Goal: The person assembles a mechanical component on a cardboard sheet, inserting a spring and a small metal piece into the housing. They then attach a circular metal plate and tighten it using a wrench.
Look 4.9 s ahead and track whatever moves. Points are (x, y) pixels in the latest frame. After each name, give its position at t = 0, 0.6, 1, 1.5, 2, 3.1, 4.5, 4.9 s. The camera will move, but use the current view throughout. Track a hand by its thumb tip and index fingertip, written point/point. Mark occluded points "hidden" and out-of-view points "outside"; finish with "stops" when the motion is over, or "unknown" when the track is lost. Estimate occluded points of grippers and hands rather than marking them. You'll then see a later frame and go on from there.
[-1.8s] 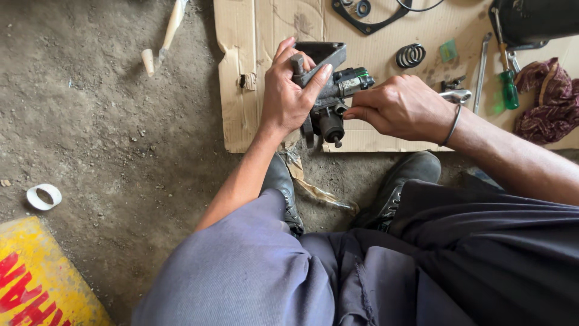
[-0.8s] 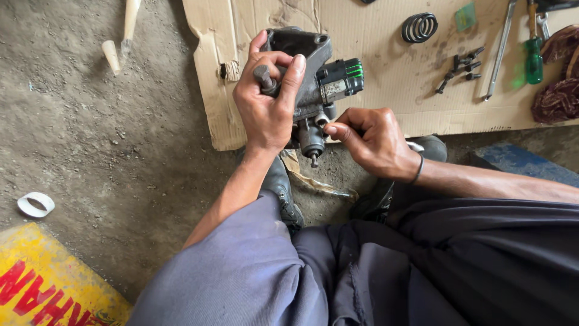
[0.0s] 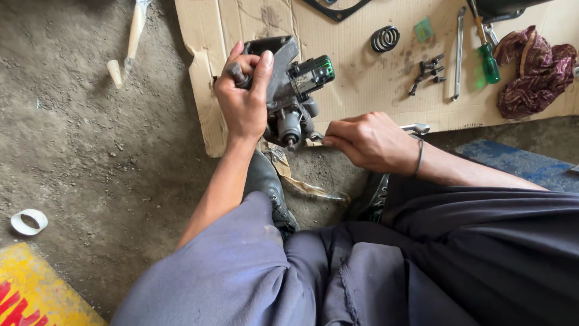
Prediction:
grey metal valve housing with green cap: (288, 91) (287, 89) (284, 87) (288, 86) (287, 90) (286, 87) (270, 56) (253, 57)
silver combination wrench: (369, 133) (384, 92) (335, 147) (383, 95) (353, 142) (356, 132) (360, 44) (362, 63)
left hand: (267, 56)/(264, 78) (272, 53)/(267, 79) (270, 52)/(265, 76) (272, 53)/(267, 73) (268, 54)/(266, 82) (269, 59)/(265, 84) (239, 69)/(195, 46) (210, 33)/(200, 16)
right hand: (326, 139)/(333, 137) (318, 128)/(334, 122) (315, 136)/(319, 146) (319, 125)/(336, 119) (319, 141)/(326, 141) (315, 131)/(322, 133) (295, 42)/(304, 43) (310, 67)/(313, 66)

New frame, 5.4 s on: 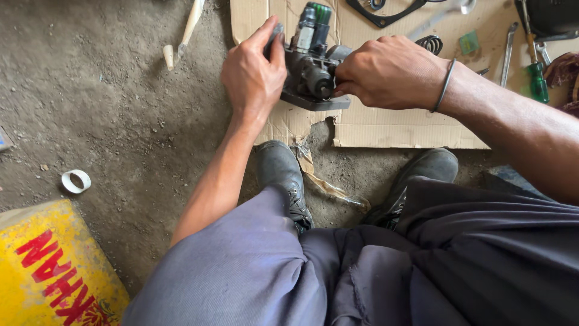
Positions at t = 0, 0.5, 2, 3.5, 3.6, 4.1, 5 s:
silver combination wrench: (404, 40) (390, 111) (407, 67) (394, 103) (368, 134) (412, 70) (399, 106)
left hand: (278, 35)/(271, 18) (281, 32)/(275, 16) (285, 28)/(281, 13) (290, 23)/(285, 10) (289, 24)/(283, 11) (288, 25)/(285, 13) (289, 22)/(282, 6)
right hand: (338, 88)/(349, 87) (343, 102)/(349, 104) (340, 94)/(355, 91) (341, 101)/(345, 105) (341, 106)/(340, 116) (343, 98)/(357, 93) (340, 104)/(351, 106)

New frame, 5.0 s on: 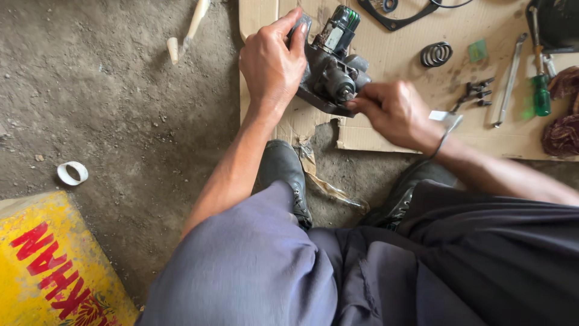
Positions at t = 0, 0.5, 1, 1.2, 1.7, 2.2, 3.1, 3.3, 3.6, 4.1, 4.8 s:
grey metal valve housing with green cap: (331, 68) (331, 69) (331, 73) (332, 80) (326, 83) (326, 68) (329, 75) (328, 78) (330, 77) (332, 72) (328, 75)
silver combination wrench: (404, 110) (413, 93) (410, 104) (396, 114) (381, 129) (374, 127) (399, 116) (391, 128) (376, 135) (373, 134) (411, 99)
left hand: (304, 25)/(297, 9) (304, 30)/(298, 17) (308, 31)/(298, 28) (315, 38)/(292, 55) (321, 35)/(286, 30) (308, 15)/(299, 24) (316, 20)/(305, 19) (318, 19)/(306, 20) (313, 18)/(300, 19) (308, 14)/(296, 23) (309, 19)/(300, 31)
right hand: (348, 106)/(357, 109) (352, 104)/(358, 101) (351, 105)/(358, 111) (347, 115)/(355, 126) (336, 123)/(350, 132) (339, 108)/(348, 132) (345, 111)/(353, 118) (341, 118)/(353, 127) (341, 116)/(353, 130) (343, 111)/(349, 130) (346, 109)/(360, 108)

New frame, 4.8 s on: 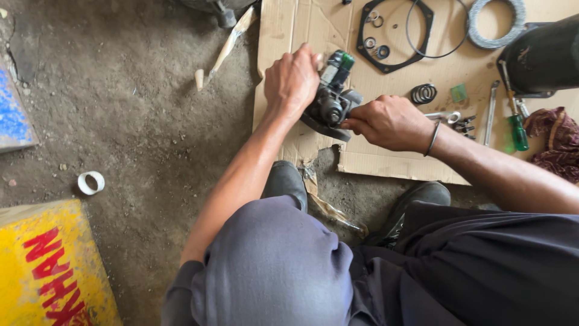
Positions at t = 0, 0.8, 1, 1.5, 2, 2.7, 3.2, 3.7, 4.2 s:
grey metal valve housing with green cap: (331, 100) (329, 114) (328, 116) (332, 112) (330, 108) (308, 93) (332, 114) (331, 115) (341, 124)
silver combination wrench: (403, 119) (379, 158) (365, 164) (364, 166) (363, 160) (367, 123) (366, 110) (366, 90) (404, 125)
left hand: (316, 54)/(308, 63) (327, 64)/(316, 67) (331, 68)/(319, 69) (330, 65)/(317, 69) (320, 62)/(310, 66) (278, 88)/(274, 88) (302, 147)/(287, 145) (348, 122)/(349, 63) (336, 96)/(325, 87)
right hand: (346, 126)/(359, 127) (337, 141)/(353, 161) (332, 147)/(344, 167) (336, 146)/(341, 166) (339, 141)/(346, 164) (341, 129)/(357, 114) (347, 111)/(353, 99) (347, 109)/(360, 82) (387, 113)/(384, 116)

